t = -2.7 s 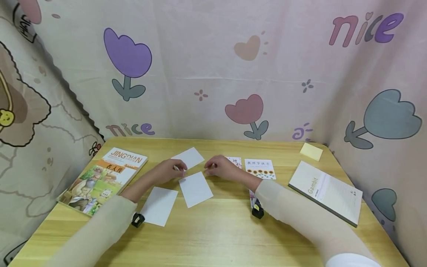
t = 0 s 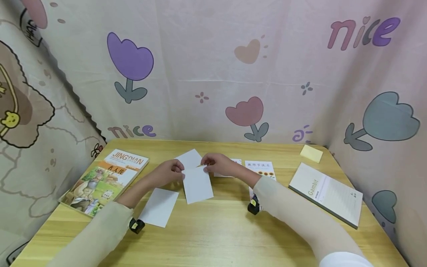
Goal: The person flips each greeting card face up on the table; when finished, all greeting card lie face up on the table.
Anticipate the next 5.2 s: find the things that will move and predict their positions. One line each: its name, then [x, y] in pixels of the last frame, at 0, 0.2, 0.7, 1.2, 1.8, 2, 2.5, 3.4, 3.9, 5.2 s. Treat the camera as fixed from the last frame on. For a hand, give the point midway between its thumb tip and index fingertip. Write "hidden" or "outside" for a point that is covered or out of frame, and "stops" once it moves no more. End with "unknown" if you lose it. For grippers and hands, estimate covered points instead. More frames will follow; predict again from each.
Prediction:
pink carnation greeting card: [197, 185] [198, 179] [214, 182] [221, 184] [230, 172] [236, 161] [239, 161] [228, 175] [231, 167] [237, 189]
left hand: [178, 174] [182, 166] [203, 161] [217, 162] [221, 165] [228, 172] [226, 170] [215, 160] [215, 156] [223, 184]
right hand: [198, 169] [203, 166] [224, 171] [234, 181] [242, 170] [246, 163] [251, 156] [240, 169] [242, 162] [236, 170]

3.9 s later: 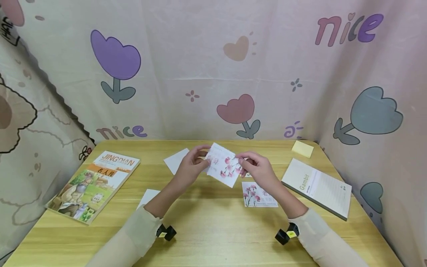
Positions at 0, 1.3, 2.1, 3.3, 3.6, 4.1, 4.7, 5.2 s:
pink carnation greeting card: [223, 165] [229, 187] [222, 187] [224, 191] stops
left hand: [207, 155] [215, 183] [206, 175] [206, 183] [206, 184] [194, 172] [164, 160] [165, 162]
right hand: [234, 160] [228, 169] [231, 174] [232, 182] [232, 183] [225, 170] [188, 156] [186, 155]

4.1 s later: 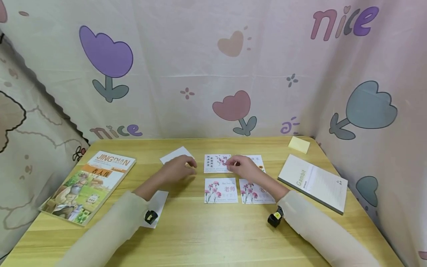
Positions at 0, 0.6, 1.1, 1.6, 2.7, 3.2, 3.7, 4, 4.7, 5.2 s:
greeting card with red calligraphy 师恩难忘: [175, 155] [176, 160] [176, 160] [177, 159] [176, 159] [178, 159] [179, 157] [182, 157] [202, 168] [211, 174]
left hand: [191, 171] [160, 160] [161, 161] [161, 161] [160, 160] [160, 159] [161, 155] [165, 153] [185, 160] [194, 165]
right hand: [222, 167] [184, 155] [182, 153] [182, 154] [182, 150] [180, 147] [183, 145] [188, 144] [211, 156] [221, 165]

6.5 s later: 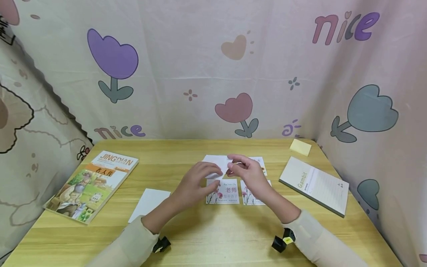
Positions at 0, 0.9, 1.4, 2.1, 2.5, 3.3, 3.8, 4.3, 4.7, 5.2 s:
greeting card with red calligraphy 师恩难忘: [216, 166] [209, 181] [213, 184] [214, 175] [204, 172] [188, 164] stops
left hand: [216, 180] [202, 164] [205, 167] [196, 165] [186, 163] [173, 155] [172, 155] [173, 157] [173, 157] [162, 160]
right hand: [223, 162] [218, 174] [218, 171] [222, 161] [209, 159] [193, 156] [193, 155] [192, 157] [192, 157] [182, 161]

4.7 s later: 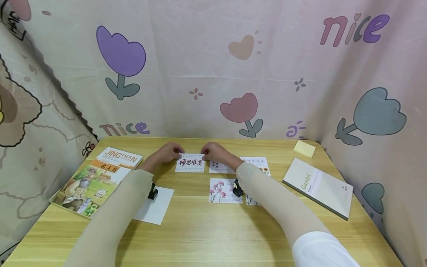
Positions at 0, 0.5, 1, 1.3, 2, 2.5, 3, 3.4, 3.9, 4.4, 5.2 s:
greeting card with red calligraphy 桃李满天下: [156, 205] [156, 205] [156, 205] [153, 205] [151, 207] [153, 206] [169, 194] [196, 187] [220, 184] [221, 185] [233, 168]
left hand: [177, 155] [167, 158] [153, 186] [147, 192] [146, 195] [147, 193] [159, 180] [183, 174] [205, 170] [211, 172] [218, 180]
right hand: [196, 156] [186, 160] [165, 189] [163, 193] [163, 197] [165, 191] [177, 180] [202, 173] [224, 172] [228, 174] [236, 161]

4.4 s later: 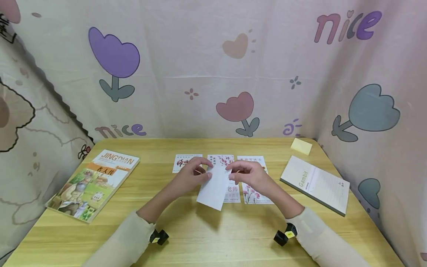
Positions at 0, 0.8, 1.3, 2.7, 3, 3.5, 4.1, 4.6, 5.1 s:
greeting card with red calligraphy 桃李满天下: [215, 187] [226, 170] [222, 178] [215, 187] [220, 186] [217, 180] [196, 185] [185, 188] [184, 188]
left hand: [208, 173] [214, 181] [203, 167] [209, 173] [211, 176] [201, 167] [180, 172] [168, 176] [169, 178]
right hand: [224, 174] [233, 161] [229, 165] [225, 172] [225, 173] [225, 164] [204, 174] [193, 179] [191, 179]

